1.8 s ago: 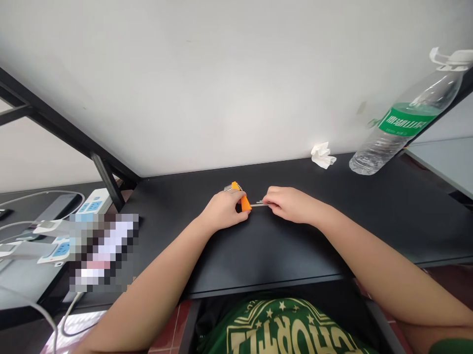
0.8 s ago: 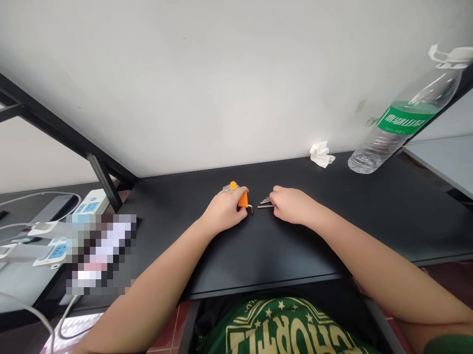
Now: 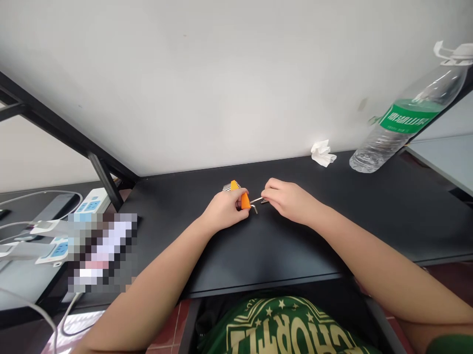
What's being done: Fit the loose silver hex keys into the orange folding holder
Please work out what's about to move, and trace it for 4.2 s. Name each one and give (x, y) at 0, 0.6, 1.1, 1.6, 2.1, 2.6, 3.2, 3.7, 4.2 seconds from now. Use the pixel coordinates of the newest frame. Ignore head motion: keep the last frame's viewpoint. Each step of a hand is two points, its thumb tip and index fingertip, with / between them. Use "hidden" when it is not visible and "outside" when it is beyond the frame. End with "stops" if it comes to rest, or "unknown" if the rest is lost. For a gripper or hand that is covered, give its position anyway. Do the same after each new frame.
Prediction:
silver hex key: hidden hidden hidden (269, 199) (258, 198) (258, 199) (256, 203) hidden hidden
silver hex key: hidden hidden hidden hidden hidden hidden (268, 199) (261, 200) (258, 198)
left hand: (244, 210)/(249, 198) (252, 213)/(251, 209) (251, 207)/(251, 195) (245, 205)/(249, 190) (249, 208)/(252, 194) (249, 210)/(253, 198) stops
right hand: (270, 197)/(268, 205) (261, 207)/(256, 211) (260, 200)/(263, 204) (279, 199)/(280, 204) (267, 199)/(266, 204) (269, 198)/(267, 206) (272, 199)/(272, 201) (272, 202)/(272, 205) (269, 197)/(265, 204)

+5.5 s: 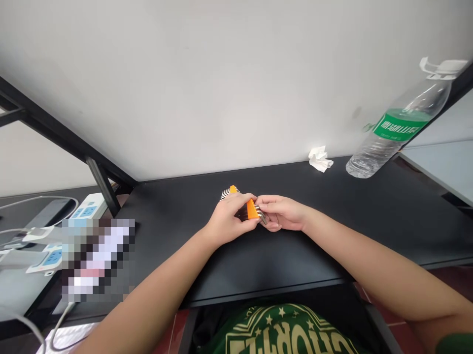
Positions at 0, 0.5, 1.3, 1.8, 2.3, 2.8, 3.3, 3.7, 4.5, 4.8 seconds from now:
orange hex key holder: (252, 210) (250, 207) (248, 205) (248, 203) (250, 205) (252, 208) (254, 208) (247, 201) (248, 202) (251, 206)
small silver hex key: hidden hidden (270, 203) (259, 201) (260, 201) (259, 202) hidden hidden hidden hidden
thin silver hex key: hidden hidden hidden hidden hidden hidden hidden (274, 199) (266, 199) (260, 198)
left hand: (255, 216)/(256, 204) (251, 214)/(255, 199) (248, 212)/(257, 192) (250, 213)/(253, 193) (252, 213)/(253, 194) (252, 213)/(255, 198) (257, 214)/(259, 200) (249, 208)/(251, 190) (250, 210)/(251, 191) (253, 215)/(255, 196)
right hand: (258, 206)/(263, 212) (264, 202)/(267, 204) (281, 202)/(281, 206) (271, 206)/(270, 208) (270, 202)/(268, 208) (272, 204)/(267, 213) (256, 204)/(262, 206) (280, 196)/(282, 199) (277, 202)/(276, 205) (273, 200)/(270, 205)

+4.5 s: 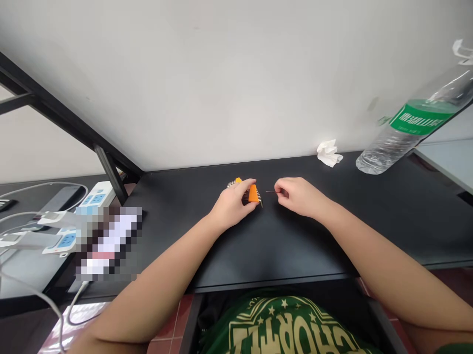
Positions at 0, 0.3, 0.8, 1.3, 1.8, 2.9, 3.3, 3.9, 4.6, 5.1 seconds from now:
orange hex key holder: (253, 195) (256, 198) (256, 201) (261, 204) (257, 200) stops
left hand: (255, 203)/(256, 183) (258, 207)/(260, 189) (258, 207)/(260, 190) (264, 210)/(265, 193) (261, 207)/(261, 189) (260, 208)/(260, 191) (259, 206)/(260, 190) (261, 209)/(262, 196) (259, 210)/(261, 203) (248, 204)/(252, 190)
right hand: (283, 195)/(281, 198) (278, 193)/(275, 198) (276, 192)/(275, 200) (265, 197)/(269, 199) (269, 201)/(275, 203) (276, 193)/(272, 198) (275, 193)/(271, 199) (272, 194)/(267, 201) (258, 210)/(259, 201) (260, 211)/(251, 194)

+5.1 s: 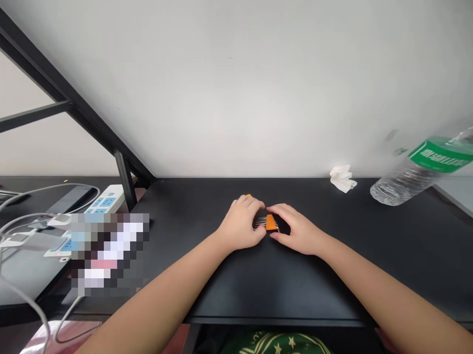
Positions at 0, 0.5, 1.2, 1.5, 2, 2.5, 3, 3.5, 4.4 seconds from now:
orange hex key holder: (271, 222) (286, 202) (291, 200) stops
orange hex key holder: (248, 196) (250, 202) (267, 213) (268, 213) (269, 217) (268, 218) (258, 213) (261, 214) (263, 214)
bunch of large silver hex keys: hidden hidden (278, 220) (279, 222) (280, 227) (280, 228) (280, 225) (280, 235) (280, 235)
left hand: (261, 224)/(266, 209) (253, 209)/(249, 199) (272, 225)/(267, 208) (271, 224)/(267, 208) (273, 228)/(270, 211) (270, 228)/(272, 211) (260, 221)/(259, 212) (263, 223)/(260, 215) (266, 224)/(265, 207)
right hand: (274, 233)/(265, 213) (289, 209)/(279, 202) (274, 219)/(272, 219) (276, 218)/(277, 222) (275, 217)/(277, 231) (271, 225)/(279, 236) (283, 220)/(294, 229) (291, 226)/(308, 231) (289, 233)/(287, 232)

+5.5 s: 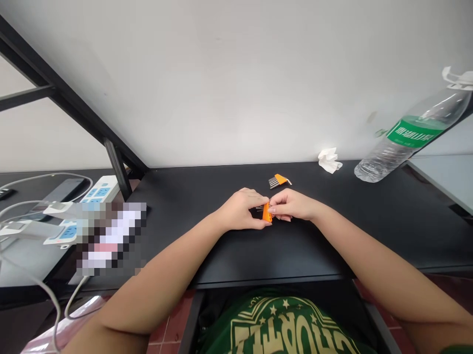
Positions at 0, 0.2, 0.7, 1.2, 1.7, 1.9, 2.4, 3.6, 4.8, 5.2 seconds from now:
orange hex key holder: (267, 213) (267, 213) (265, 211) (265, 213) (263, 206) (262, 202) (252, 193) (253, 193) (251, 194) (249, 195)
bunch of small silver hex keys: hidden hidden (272, 205) (271, 205) (271, 202) (270, 195) (274, 192) (275, 198) (270, 204) (270, 204)
left hand: (270, 222)/(265, 215) (269, 219)/(266, 210) (266, 220)/(266, 210) (266, 220)/(264, 214) (266, 214)/(264, 205) (264, 210)/(262, 202) (257, 200)/(250, 197) (258, 201)/(249, 198) (253, 200)/(252, 189) (252, 201)/(252, 188)
right hand: (267, 212)/(276, 217) (269, 210)/(277, 215) (273, 210)/(278, 215) (269, 199)/(273, 216) (273, 200)/(279, 208) (273, 193)/(279, 203) (275, 182)/(283, 193) (282, 196)/(279, 194) (288, 189)/(289, 192) (281, 205)/(282, 207)

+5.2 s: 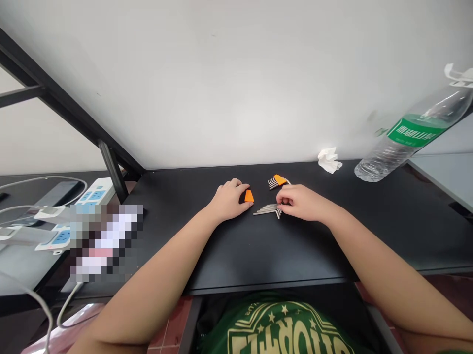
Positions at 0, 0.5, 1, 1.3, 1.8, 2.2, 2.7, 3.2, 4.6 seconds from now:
orange hex key holder: (248, 197) (247, 198) (252, 194) (254, 194) (255, 195) (254, 197) (260, 202) (259, 197) (253, 194)
large silver hex key: hidden (264, 215) (264, 214) (269, 198) (268, 200) (266, 202) (267, 205) hidden (248, 201)
left hand: (251, 202)/(251, 189) (249, 204)/(247, 194) (252, 202)/(253, 186) (254, 203)/(254, 187) (255, 204)/(254, 189) (258, 205)/(258, 190) (264, 206)/(265, 189) (261, 204)/(264, 187) (257, 202)/(257, 189)
right hand: (281, 207)/(283, 209) (277, 215)/(278, 218) (278, 216)/(279, 218) (282, 206)/(281, 207) (282, 202)/(281, 207) (278, 200)/(273, 206) (267, 205)/(265, 203) (264, 203)/(262, 209) (278, 194)/(274, 200)

